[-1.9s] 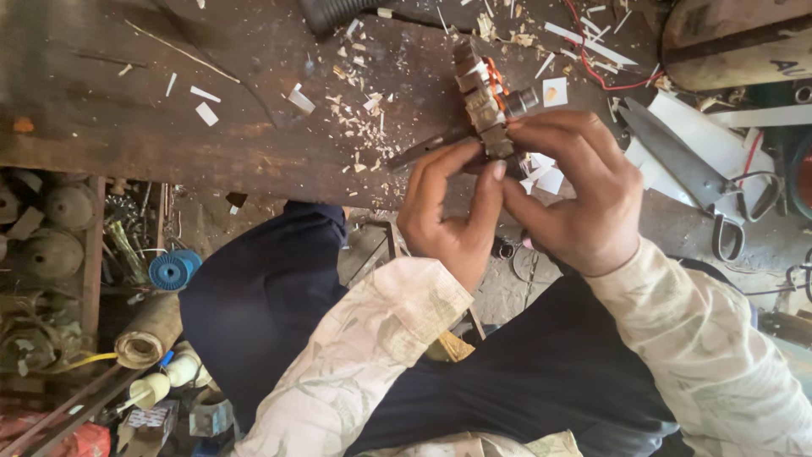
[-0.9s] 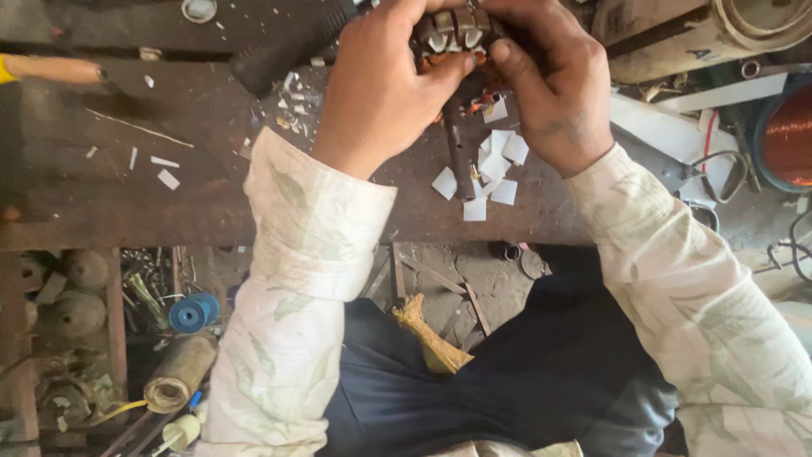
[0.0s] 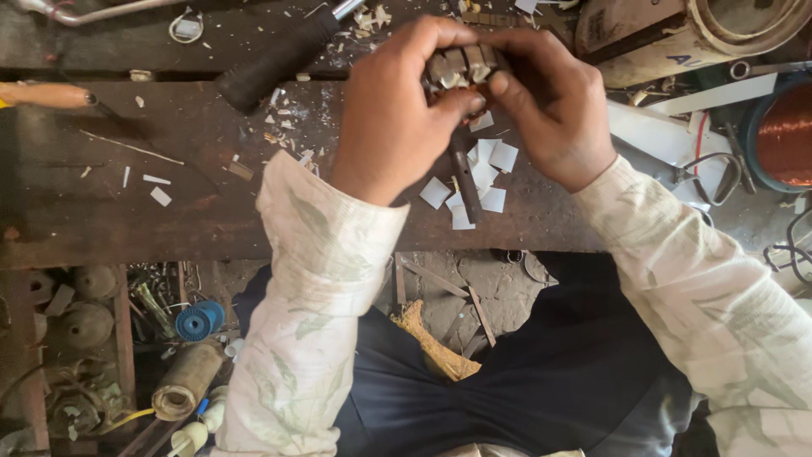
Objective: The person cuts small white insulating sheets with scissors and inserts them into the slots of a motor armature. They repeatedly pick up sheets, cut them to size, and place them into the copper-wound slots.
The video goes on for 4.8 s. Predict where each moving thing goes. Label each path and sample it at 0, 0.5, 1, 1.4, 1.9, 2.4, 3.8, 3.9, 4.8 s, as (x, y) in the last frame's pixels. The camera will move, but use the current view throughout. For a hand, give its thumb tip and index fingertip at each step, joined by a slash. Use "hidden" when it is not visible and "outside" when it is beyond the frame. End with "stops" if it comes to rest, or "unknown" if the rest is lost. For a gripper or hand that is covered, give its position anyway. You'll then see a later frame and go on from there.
copper-wound motor armature: (461, 70) (469, 89) (447, 100) (405, 144) (396, 147) (404, 147) (397, 145) stops
left hand: (483, 91)/(467, 38) (485, 110)/(469, 67) (465, 119)/(449, 73) (399, 164)/(383, 87) (392, 183)/(367, 93) (400, 194)/(379, 95) (388, 191)/(380, 182) (391, 192)/(382, 184) (381, 181)/(365, 187)
right hand: (495, 78)/(496, 46) (497, 97)/(506, 65) (480, 122)/(482, 86) (416, 199)/(435, 140) (433, 177)/(429, 155) (449, 176)/(431, 161) (421, 207)/(424, 169) (420, 207)/(422, 168) (425, 202)/(429, 162)

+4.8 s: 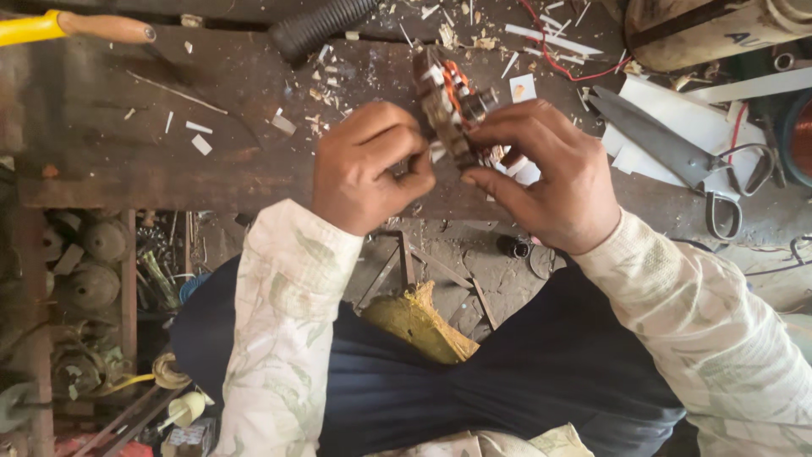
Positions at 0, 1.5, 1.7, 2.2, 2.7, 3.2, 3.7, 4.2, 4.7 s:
folded white insulating piece: (438, 151) hidden hidden (473, 141) stops
left hand: (422, 153)/(409, 157) (490, 178)/(416, 73) (488, 178)/(414, 62) (487, 178)/(413, 69) (491, 177)/(416, 66) (489, 179)/(415, 65) (493, 178)/(421, 52) (487, 183)/(423, 56) (488, 186)/(421, 59)
right hand: (469, 176)/(479, 134) (493, 156)/(485, 139) (501, 145)/(479, 138) (494, 150)/(484, 122) (491, 141)/(483, 124) (491, 138)/(486, 122) (486, 143)/(484, 127) (512, 140)/(481, 126) (496, 158)/(474, 138)

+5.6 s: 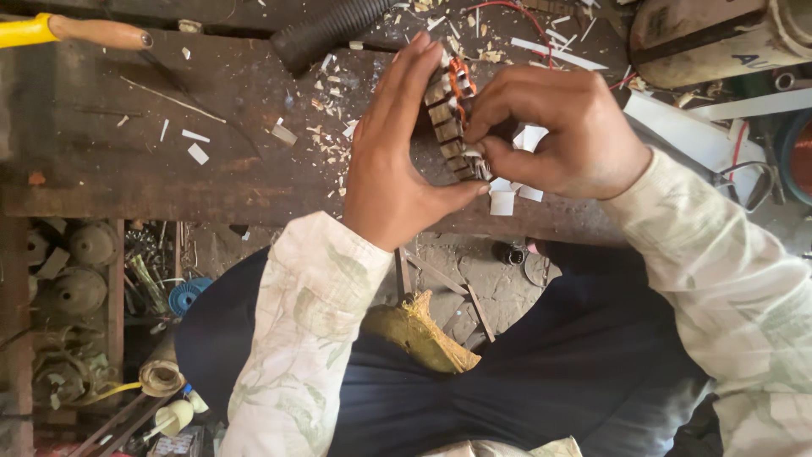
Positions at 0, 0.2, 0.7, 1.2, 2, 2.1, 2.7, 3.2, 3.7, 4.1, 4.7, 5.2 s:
copper-wound motor armature: (453, 119) (448, 121) (449, 114) (453, 111) (486, 79) (499, 75) (486, 89) (441, 107) (448, 107) (456, 115) (458, 99) (456, 81)
white insulating paper square: (530, 193) (530, 193) (530, 193) (530, 193) (530, 193) (530, 193) (530, 193) (530, 193) (530, 193) (530, 193) (539, 192) (558, 200)
left hand: (480, 186)/(431, 56) (477, 190)/(433, 56) (478, 187)/(430, 47) (479, 186)/(425, 43) (511, 174)/(453, 19) (507, 154)/(456, 22) (491, 133)/(484, 21) (434, 157)/(445, 49) (439, 177)/(455, 56) (432, 122)/(449, 31) (437, 93)/(450, 18) (427, 79)/outside
right hand: (486, 144)/(478, 132) (486, 166)/(461, 142) (472, 146)/(467, 131) (480, 142)/(484, 121) (514, 141)/(528, 98) (526, 124)/(538, 94) (498, 157)/(525, 107) (471, 190)/(480, 135) (478, 204)/(477, 154) (617, 168)/(626, 135) (533, 213)/(544, 181) (560, 200)/(563, 183)

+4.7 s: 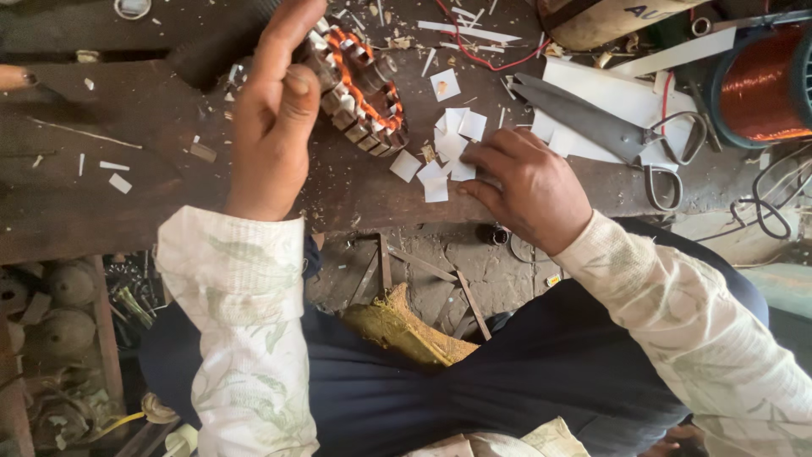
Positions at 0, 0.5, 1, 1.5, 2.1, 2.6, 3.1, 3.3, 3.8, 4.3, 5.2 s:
copper-wound motor armature: (355, 91) (351, 74) (333, 57) (340, 49) stops
white insulating paper square: (463, 169) (485, 174) (481, 177) (492, 177) (499, 169) (520, 146) (470, 140) (484, 155) (506, 171) (513, 200) (500, 212)
left hand: (301, 88)/(318, 14) (293, 76)/outside (265, 60)/outside (429, 176)/(408, 141) (488, 172)/(492, 163) (505, 145)/(507, 139) (457, 147)/(460, 132) (474, 158)/(473, 150) (493, 171)/(497, 161) (495, 203)/(496, 193) (486, 200)/(495, 200)
right hand: (466, 191)/(469, 157) (489, 174)/(492, 157) (506, 180)/(482, 152) (499, 187)/(494, 160) (519, 183)/(519, 171) (528, 155)/(531, 140) (488, 144)/(491, 133) (495, 157)/(502, 150) (521, 176)/(530, 170) (521, 204)/(540, 189) (508, 205)/(505, 189)

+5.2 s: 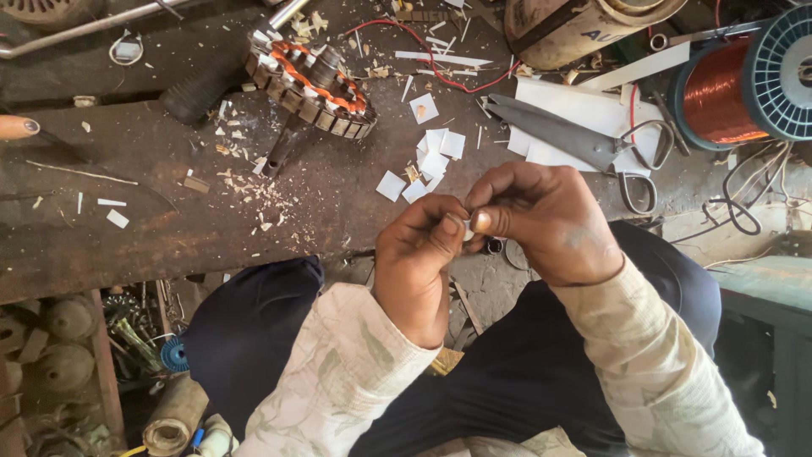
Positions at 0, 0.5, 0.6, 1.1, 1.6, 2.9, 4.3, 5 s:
white insulating paper square: (467, 228) (485, 248) (491, 245) (488, 265) (477, 245) (490, 214) (489, 249) (478, 249)
left hand: (454, 218)/(464, 216) (473, 241)/(471, 241) (480, 248)/(479, 247) (475, 259)/(475, 259) (464, 241)/(465, 240) (481, 219)/(484, 203) (480, 250)/(476, 239) (465, 240)/(474, 243)
right hand: (476, 221)/(473, 205) (491, 260)/(496, 247) (500, 255)/(499, 227) (486, 271)/(499, 260) (472, 241)/(486, 232) (504, 223)/(508, 217) (508, 254)/(519, 244) (494, 254)/(490, 223)

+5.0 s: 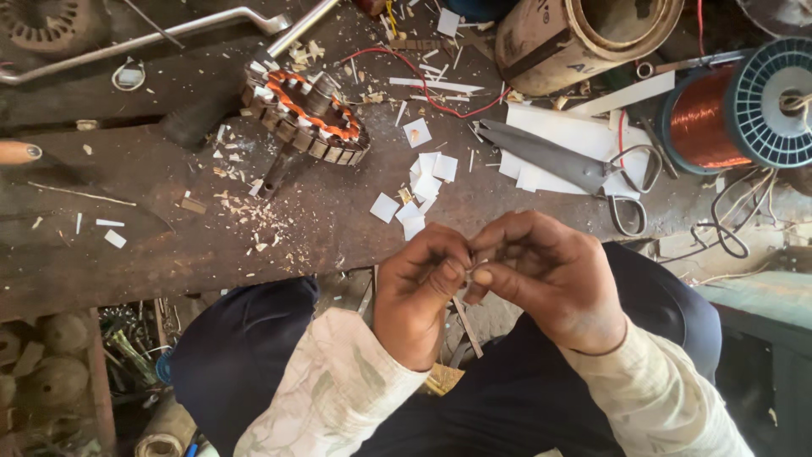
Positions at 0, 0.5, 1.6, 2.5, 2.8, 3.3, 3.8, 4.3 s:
large metal scissors: (586, 173) (586, 173) (564, 164) (598, 272) (605, 263) (590, 264) (587, 239) (596, 268)
white insulating paper square: (469, 272) (493, 295) (473, 216) (475, 216) (475, 218) (471, 215) (467, 217) hidden
left hand: (456, 264)/(465, 266) (488, 283)/(482, 281) (478, 261)/(475, 225) (462, 255)/(477, 227) (465, 255)/(475, 228) (460, 258)/(471, 233) (465, 258)/(473, 230) (476, 226)/(483, 215)
right hand: (485, 277)/(480, 247) (508, 297)/(506, 295) (530, 161)/(538, 138) (528, 272)/(543, 243) (512, 231)/(529, 224) (498, 232)/(519, 237) (495, 204)/(515, 203) (513, 237)/(514, 232)

